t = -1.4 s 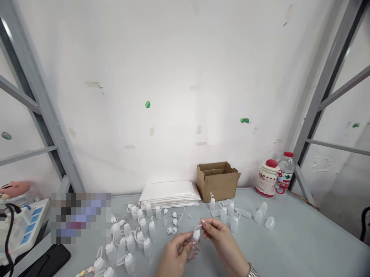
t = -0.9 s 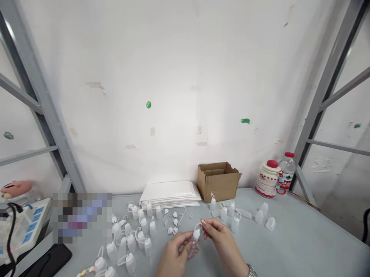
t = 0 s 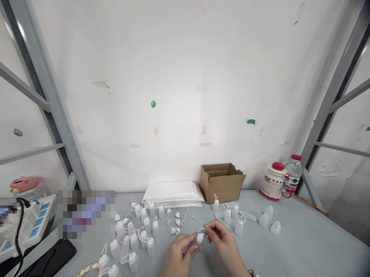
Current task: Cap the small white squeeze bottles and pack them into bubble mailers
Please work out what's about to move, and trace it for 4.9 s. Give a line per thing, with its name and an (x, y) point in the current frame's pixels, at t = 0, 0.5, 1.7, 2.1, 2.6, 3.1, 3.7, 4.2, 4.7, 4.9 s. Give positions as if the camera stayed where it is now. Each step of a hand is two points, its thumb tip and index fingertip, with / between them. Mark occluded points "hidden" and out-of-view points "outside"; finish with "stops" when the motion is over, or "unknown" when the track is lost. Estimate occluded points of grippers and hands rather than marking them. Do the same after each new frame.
small white squeeze bottle with tethered cap: (199, 239) (199, 240) (199, 235) (220, 216) stops
small translucent squeeze bottle: (250, 217) (250, 217) (250, 217) (250, 217) (250, 217) (251, 217) (252, 218) (231, 200) (195, 235) (194, 234)
thin white plastic tether strap: (199, 247) (199, 247) (199, 247) (199, 247) (199, 247) (199, 247) (196, 249) (195, 238) (185, 226) (187, 226)
left hand: (195, 245)/(200, 236) (198, 243)/(200, 237) (198, 242)/(197, 230) (190, 233)/(193, 226) (189, 234)/(194, 230) (191, 242)/(197, 235) (191, 251)/(197, 253) (191, 230)/(188, 232) (188, 227)/(187, 220) (187, 227)/(189, 222)
right hand: (204, 225)/(206, 234) (203, 226)/(204, 235) (203, 223)/(203, 229) (221, 209)/(220, 214) (221, 209)/(219, 212) (254, 209)/(249, 204) (252, 218)/(250, 221) (231, 208)/(231, 201) (198, 242)/(194, 237) (199, 243)/(195, 236)

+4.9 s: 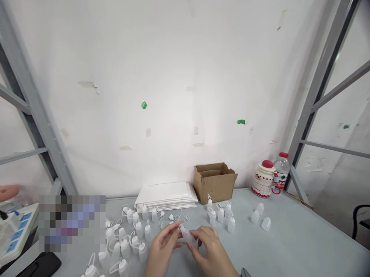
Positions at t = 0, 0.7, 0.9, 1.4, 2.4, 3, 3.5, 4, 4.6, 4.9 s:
small translucent squeeze bottle: (187, 236) (189, 241) (189, 241) (187, 243) (183, 248) (184, 251) (185, 249) (183, 245) (184, 251) (185, 252)
thin white plastic tether strap: (179, 228) (181, 228) (181, 228) (185, 225) (182, 231) (185, 231) (176, 234) (181, 221) (176, 236) (177, 237)
left hand: (179, 229)/(182, 224) (183, 234)/(184, 218) (183, 234)/(184, 219) (182, 235)/(187, 225) (182, 236)/(189, 239) (179, 236)/(188, 232) (178, 235)/(190, 231) (177, 234)/(187, 228) (182, 236)/(190, 238) (181, 237)/(190, 241)
right hand: (192, 245)/(188, 238) (193, 246)/(190, 244) (194, 246)/(190, 244) (187, 252)/(185, 252) (180, 256)/(180, 258) (188, 252)/(180, 259) (192, 254)/(182, 260) (186, 253)/(181, 250) (187, 254)/(178, 259) (191, 256)/(182, 266)

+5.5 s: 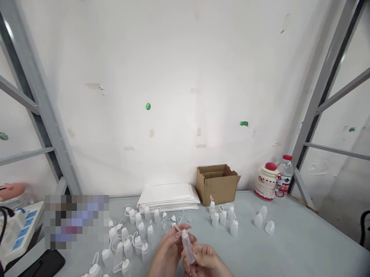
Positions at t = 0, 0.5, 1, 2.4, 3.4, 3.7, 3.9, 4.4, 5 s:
small translucent squeeze bottle: (188, 248) (190, 247) (189, 248) (187, 249) (190, 240) (188, 243) stops
thin white plastic tether strap: (178, 229) (180, 231) (180, 232) (186, 223) (184, 224) (180, 227) stops
left hand: (182, 232)/(190, 229) (183, 234)/(190, 233) (182, 234)/(191, 231) (187, 237)/(194, 239) (182, 232)/(190, 227) stops
right hand: (193, 250)/(185, 259) (195, 252)/(186, 258) (194, 252)/(186, 259) (191, 255)/(185, 259) (195, 244)/(186, 246) (193, 244)/(183, 247) (192, 247)/(185, 250) stops

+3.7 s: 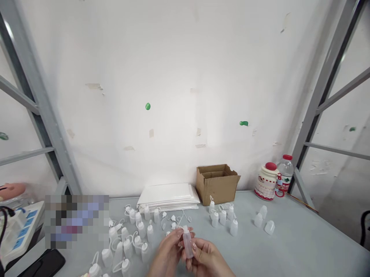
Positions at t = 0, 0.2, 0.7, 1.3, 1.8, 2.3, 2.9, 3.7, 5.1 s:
small translucent squeeze bottle: (188, 243) (187, 244) (187, 245) (188, 243) (187, 244) (198, 226) (197, 227) (193, 233) (196, 231)
thin white plastic tether strap: (180, 227) (179, 228) (180, 228) (181, 226) (180, 227) (195, 211) (193, 212) (196, 214) (202, 219)
small white nozzle cap: (168, 234) (168, 234) (168, 234) (168, 234) hidden hidden (167, 231) (178, 229) (171, 232)
left hand: (181, 229)/(188, 230) (180, 230)/(188, 231) (179, 232)/(190, 230) (180, 234)/(190, 229) (188, 232)/(192, 238) (168, 218)/(174, 211) (172, 236)/(174, 231) (181, 229)/(182, 224) (179, 235)/(182, 219)
right hand: (192, 244)/(182, 247) (191, 247)/(185, 250) (191, 251)/(184, 249) (192, 248)/(186, 249) (190, 251)/(186, 249) (203, 229)/(194, 228) (202, 231)/(193, 227) (192, 241)/(189, 234) (193, 237)/(189, 229)

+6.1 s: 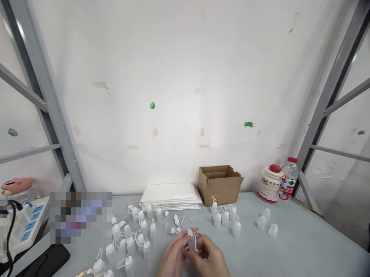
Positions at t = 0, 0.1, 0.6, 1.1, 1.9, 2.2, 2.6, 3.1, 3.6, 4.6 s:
small translucent squeeze bottle: (191, 242) (192, 241) (192, 241) (192, 242) (190, 242) (192, 242) (192, 243) (192, 244) (201, 227) (194, 237)
thin white plastic tether strap: (195, 240) (197, 239) (197, 239) (196, 240) (194, 243) (199, 240) (197, 242) (203, 241) (209, 220) (188, 226)
small white nozzle cap: (173, 232) (173, 232) (173, 232) (173, 232) (173, 232) (173, 232) (173, 232) (173, 232) (173, 230) (184, 229)
left hand: (188, 236)/(196, 229) (186, 235)/(196, 228) (186, 236)/(196, 230) (189, 235)/(196, 232) (192, 240)/(196, 236) (196, 245)/(197, 230) (190, 237)/(197, 231) (192, 237)/(198, 228) (169, 239)/(177, 225) (187, 229)/(185, 228)
right hand: (188, 251)/(191, 249) (188, 250)/(192, 250) (189, 251)/(193, 252) (189, 251)/(193, 253) (188, 252)/(194, 255) (187, 248)/(193, 251) (186, 251)/(191, 251) (187, 254)/(190, 253) (197, 234)/(196, 233) (191, 240)/(191, 238)

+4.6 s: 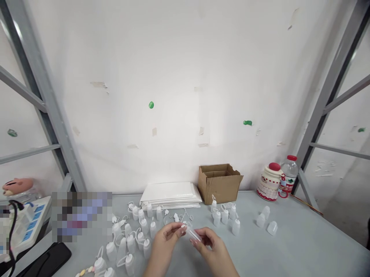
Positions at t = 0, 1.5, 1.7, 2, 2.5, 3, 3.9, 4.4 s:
thin white plastic tether strap: (188, 224) (189, 223) (192, 221) (187, 227) (185, 241) (187, 237) (191, 240) (189, 229)
small white nozzle cap: (184, 227) (183, 230) (185, 230) (185, 231) stops
left hand: (186, 227)/(185, 226) (184, 226)/(187, 224) (185, 225)/(187, 223) (186, 227)/(188, 226) (185, 227)/(188, 228) (185, 228)/(186, 232) (185, 227)/(183, 234) (186, 227)/(187, 229)
right hand: (191, 238)/(191, 236) (191, 242)/(187, 241) (195, 237)/(189, 242) (197, 232)/(189, 249) (197, 230)/(192, 246) (195, 234)/(194, 244) (188, 245)/(195, 247) (196, 230)/(191, 252)

